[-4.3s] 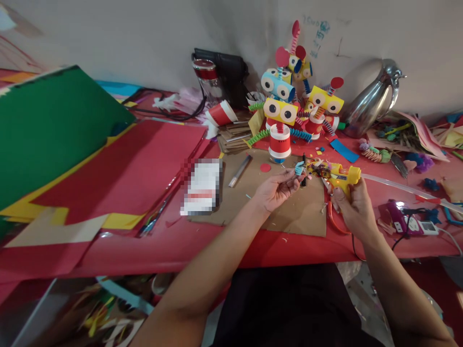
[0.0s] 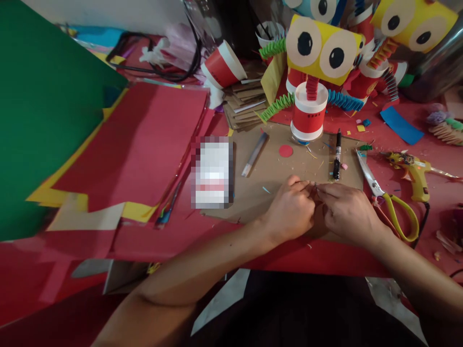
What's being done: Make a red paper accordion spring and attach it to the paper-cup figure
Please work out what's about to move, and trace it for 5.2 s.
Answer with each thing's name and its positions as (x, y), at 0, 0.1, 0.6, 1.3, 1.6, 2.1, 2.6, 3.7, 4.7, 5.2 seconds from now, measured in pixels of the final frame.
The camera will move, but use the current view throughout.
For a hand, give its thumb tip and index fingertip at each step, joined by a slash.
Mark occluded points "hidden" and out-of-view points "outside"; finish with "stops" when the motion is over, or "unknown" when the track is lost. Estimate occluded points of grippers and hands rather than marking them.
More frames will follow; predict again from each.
light blue paper spring: hidden hidden hidden (316, 186) (316, 180) (327, 192) (328, 199) (274, 141) stops
left hand: (311, 205)/(315, 202) (310, 205)/(315, 202) (309, 193)/(319, 194) (313, 190)/(318, 183) (313, 179)/(312, 174) (322, 190)/(315, 177) (326, 200)/(316, 179) (273, 146)/(275, 136) unknown
right hand: (330, 203)/(320, 205) (330, 203)/(319, 205) (331, 200)/(315, 198) (351, 185)/(329, 183) (348, 186)/(328, 183) (320, 206)/(316, 176) (324, 200)/(320, 196) (333, 189)/(328, 194) (330, 198)/(309, 192) (308, 227)/(295, 224)

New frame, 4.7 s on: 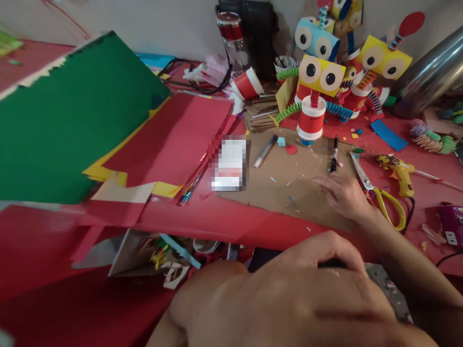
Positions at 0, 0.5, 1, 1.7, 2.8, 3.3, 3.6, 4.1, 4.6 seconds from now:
wide red paper strip: (109, 213) (109, 213) (109, 213) (109, 213) (68, 212) (65, 186) (132, 195) (223, 208) (288, 219)
right hand: (327, 188)/(309, 182) (307, 209)/(296, 207) (313, 194)/(304, 190) (304, 196)/(305, 204) (301, 197)/(301, 203) (301, 197)/(303, 204) (302, 197)/(300, 202) (319, 220)/(324, 187) (347, 229)/(340, 223)

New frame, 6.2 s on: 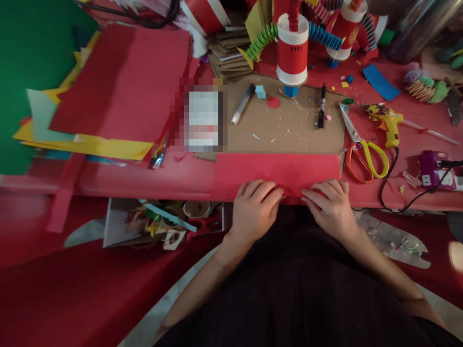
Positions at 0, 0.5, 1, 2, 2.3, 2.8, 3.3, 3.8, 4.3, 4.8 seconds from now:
left hand: (277, 194)/(283, 193) (251, 189)/(254, 190) (230, 184)/(231, 188) (229, 183)/(221, 188) (229, 186)/(229, 177) (245, 202)/(254, 182) (266, 209)/(259, 184) (233, 205)/(205, 181) (300, 214)/(292, 186) (222, 205)/(197, 182)
right hand: (306, 196)/(300, 195) (315, 189)/(314, 193) (309, 184)/(319, 190) (311, 184)/(316, 191) (320, 184)/(319, 186) (325, 198)/(308, 189) (317, 208)/(316, 188) (321, 207)/(318, 185) stops

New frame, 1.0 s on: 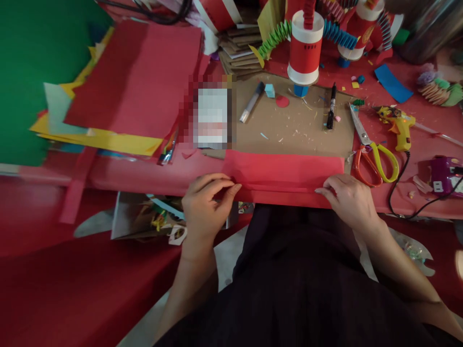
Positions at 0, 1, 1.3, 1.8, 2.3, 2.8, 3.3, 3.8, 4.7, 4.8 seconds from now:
left hand: (238, 183)/(239, 186) (236, 182)/(228, 187) (236, 184)/(237, 176) (251, 201)/(262, 182) (271, 209)/(266, 184) (240, 204)/(214, 179) (306, 216)/(299, 187) (229, 203)/(206, 180) (287, 193)/(296, 191) (287, 193)/(296, 190)
right hand: (317, 186)/(326, 192) (318, 186)/(323, 193) (328, 187)/(327, 189) (332, 200)/(315, 191) (322, 210)/(323, 190) (327, 210)/(325, 187) (327, 208)/(324, 187) (328, 209)/(324, 188) (316, 194)/(313, 193) (311, 192)/(309, 192)

